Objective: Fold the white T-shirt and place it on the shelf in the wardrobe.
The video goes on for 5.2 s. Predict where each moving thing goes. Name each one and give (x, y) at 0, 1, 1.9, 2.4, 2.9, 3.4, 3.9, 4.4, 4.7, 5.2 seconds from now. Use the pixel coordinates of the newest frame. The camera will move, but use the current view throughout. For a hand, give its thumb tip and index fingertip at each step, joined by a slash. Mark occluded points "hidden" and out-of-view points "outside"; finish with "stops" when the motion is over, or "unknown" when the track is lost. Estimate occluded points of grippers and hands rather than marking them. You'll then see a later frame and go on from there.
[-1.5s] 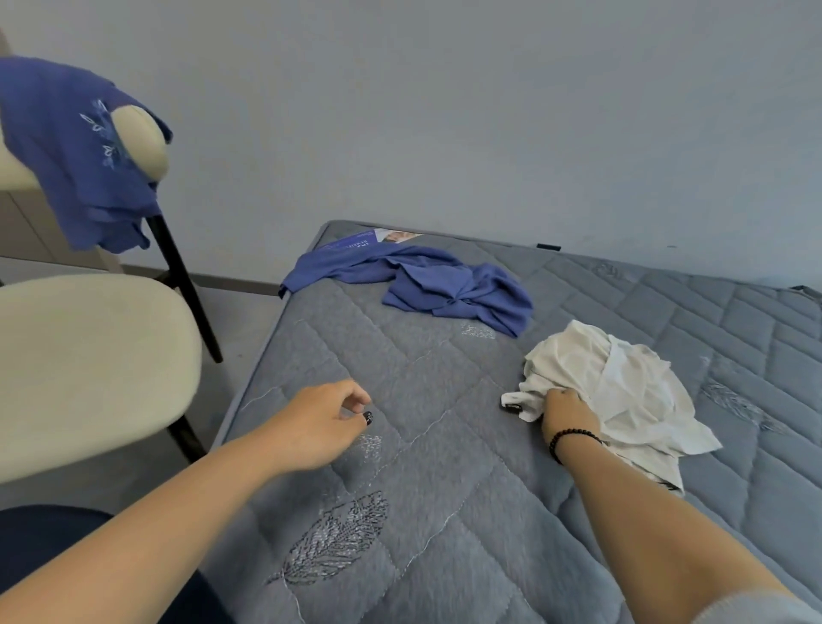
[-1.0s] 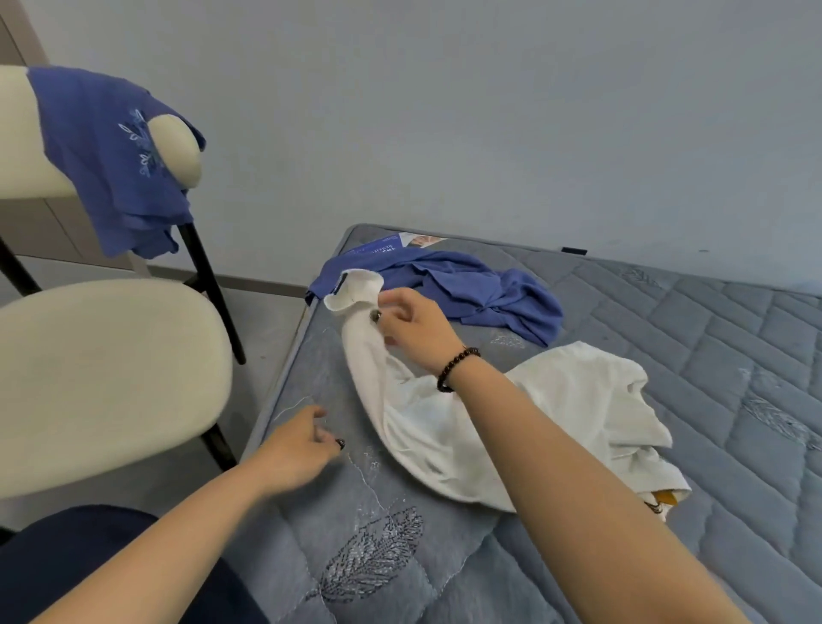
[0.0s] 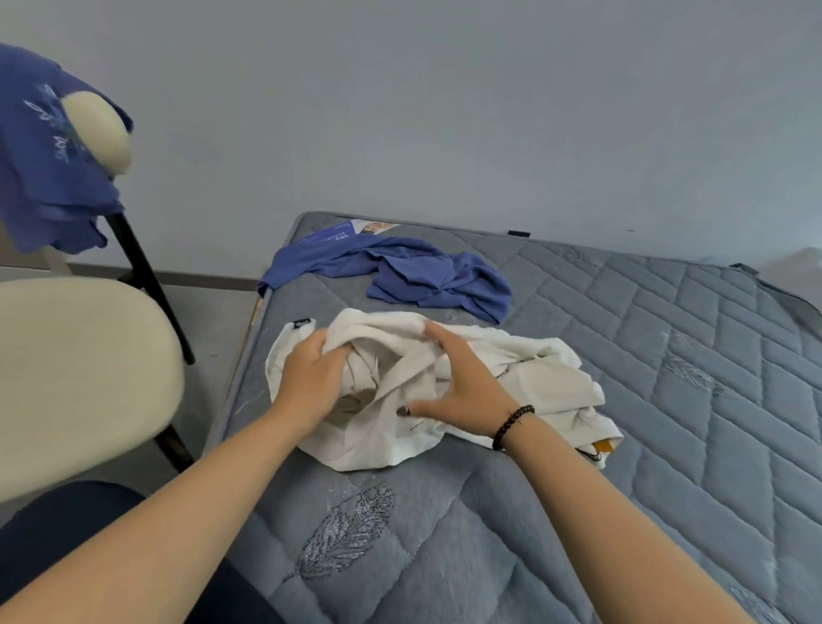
white T-shirt: (430, 380) (390, 428) (396, 433) (392, 460) (392, 488) (368, 443) (353, 457) (350, 453) (348, 406) (439, 30)
left hand: (344, 336)/(353, 348) (377, 429)/(385, 395) (285, 404)/(273, 386) (398, 412)/(391, 436) (386, 462)/(422, 422) (269, 362)/(267, 354) (311, 371)/(278, 389) (273, 328)/(260, 350) (275, 217)/(242, 241) unknown
right hand: (400, 407)/(423, 327) (435, 431)/(444, 408) (516, 437)/(554, 423) (493, 453)/(499, 463) (455, 444)/(470, 406) (475, 379)/(477, 380) (436, 417)/(434, 407) (459, 374)/(461, 391) (545, 246)/(532, 265) unknown

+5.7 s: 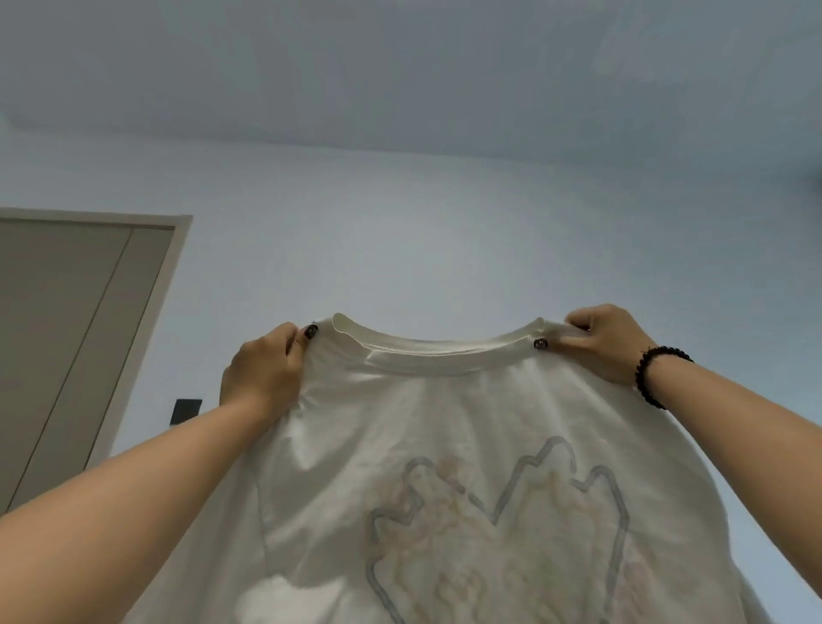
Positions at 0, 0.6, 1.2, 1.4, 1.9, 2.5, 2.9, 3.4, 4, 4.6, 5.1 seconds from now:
white T-shirt: (443, 508) (500, 565) (583, 582) (591, 598) (558, 617) (493, 607) (453, 613) (482, 612) outside hidden hidden
left hand: (306, 326)/(294, 360) (376, 381)/(319, 364) (380, 396)/(349, 368) (369, 388)/(346, 395) (407, 449)/(372, 445) (306, 400)/(289, 431) (315, 369)/(290, 397) (324, 362)/(278, 406) (298, 545)/(301, 547) outside outside
right hand: (536, 344)/(591, 341) (600, 308)/(636, 320) (653, 324)/(683, 325) (652, 324)/(665, 337) (612, 323)/(625, 338) (578, 400)/(608, 414) (609, 443)/(643, 444) (657, 347)/(668, 371) (633, 509)/(619, 502) outside outside

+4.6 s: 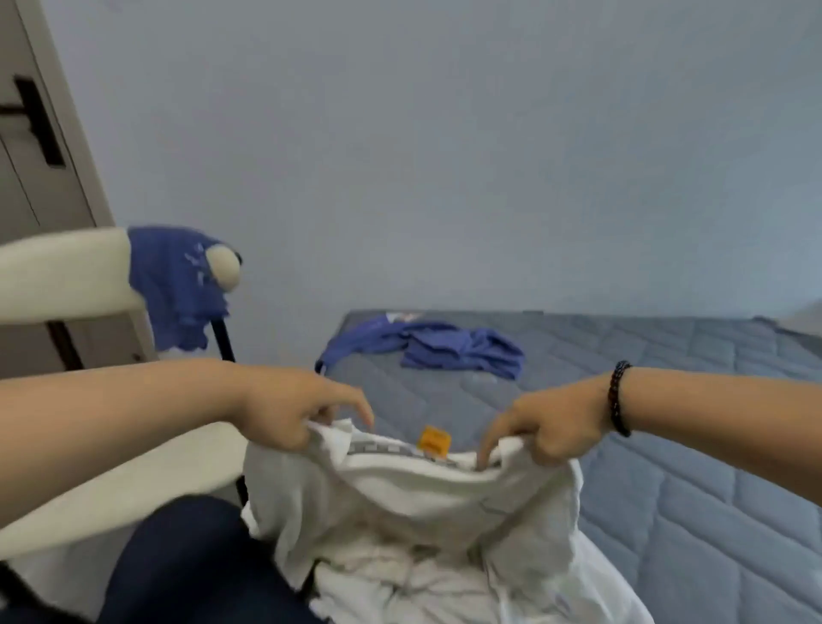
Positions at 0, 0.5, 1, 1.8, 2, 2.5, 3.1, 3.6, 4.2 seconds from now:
white T-shirt: (430, 540) (421, 557) (434, 446) (447, 361) (427, 360) (402, 193) outside outside (486, 393)
left hand: (311, 432)/(374, 431) (291, 499)/(285, 490) (363, 350)/(385, 334) (448, 210)/(459, 220) (424, 158)/(420, 174) outside outside unknown
right hand: (544, 449)/(482, 471) (487, 477)/(522, 451) (449, 224)/(447, 242) (478, 161)/(466, 160) (414, 295)/(438, 267) (545, 51)/(562, 69) outside unknown

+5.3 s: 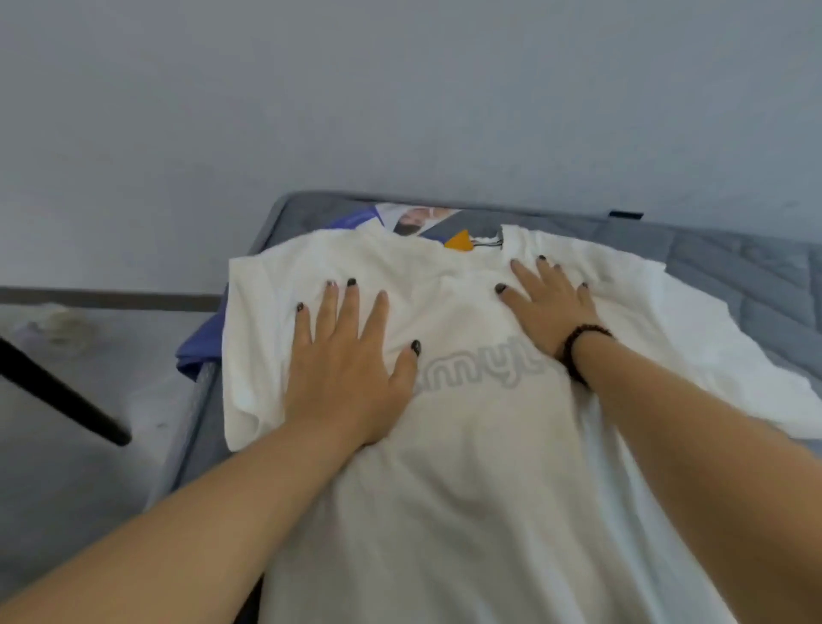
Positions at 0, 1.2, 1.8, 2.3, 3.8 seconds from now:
white T-shirt: (482, 431) outside outside hidden hidden
left hand: (410, 345)/(381, 285) outside unknown

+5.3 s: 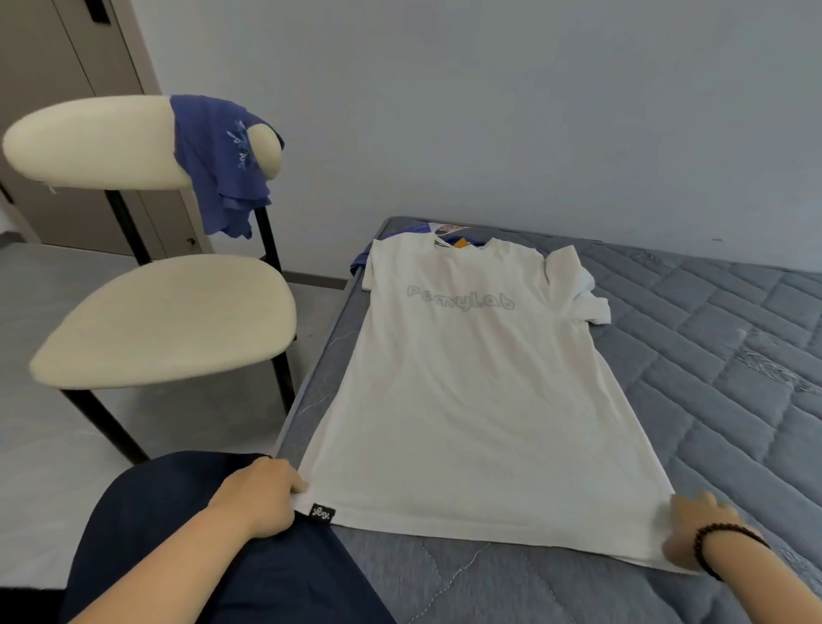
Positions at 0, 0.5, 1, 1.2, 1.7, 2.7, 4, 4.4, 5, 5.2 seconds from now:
white T-shirt: (475, 392) (467, 369) (448, 331) (443, 314) (442, 304) (439, 293) (434, 302) (421, 295) (446, 297) (446, 311)
left hand: (273, 504)/(298, 508) (317, 402)/(321, 389) (353, 298)/(353, 293) (370, 276)/(367, 273) (346, 281)/(349, 282) (359, 224)/(366, 236) (331, 288)/(341, 287) (380, 233)/(387, 235) (383, 298)/(400, 287) (386, 306)/(396, 291)
right hand: (666, 536)/(666, 523) (407, 366)/(421, 341) (389, 287)/(404, 271) (390, 283)/(403, 268) (386, 273)/(405, 269) (394, 271)/(402, 267) (390, 274)/(399, 267) (434, 244)/(420, 256) (434, 262)/(439, 278) (436, 264)/(441, 275)

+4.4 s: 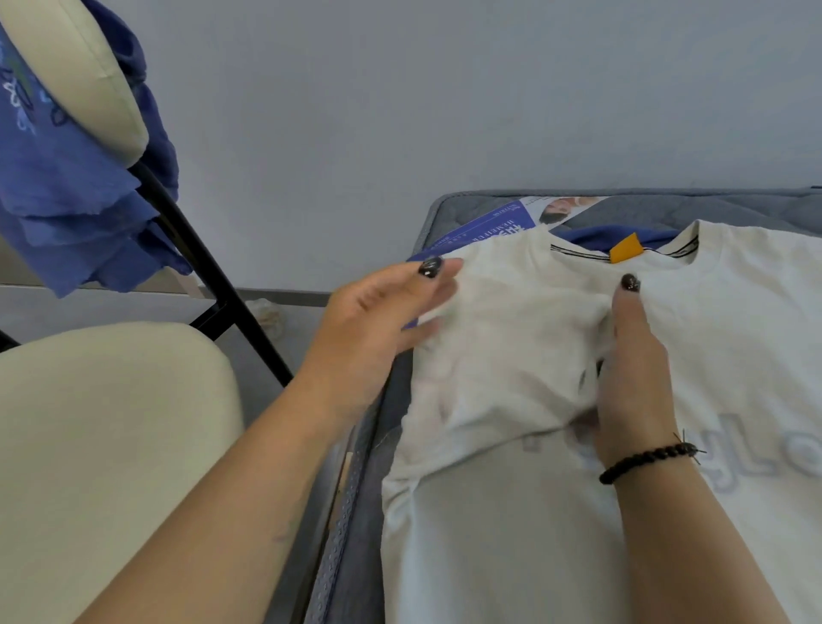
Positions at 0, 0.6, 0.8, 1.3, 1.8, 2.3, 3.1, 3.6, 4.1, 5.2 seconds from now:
white T-shirt: (604, 476) (688, 471) (684, 510) (761, 565) outside outside outside outside outside outside
left hand: (442, 273)/(460, 269) (469, 482)/(523, 444) (477, 485)/(502, 432) (531, 534)/(557, 462) outside outside outside outside outside (791, 271)/(771, 265)
right hand: (608, 277)/(556, 311) (587, 315)/(616, 368) (589, 317)/(622, 360) (815, 429)/(792, 405) outside outside outside outside outside outside

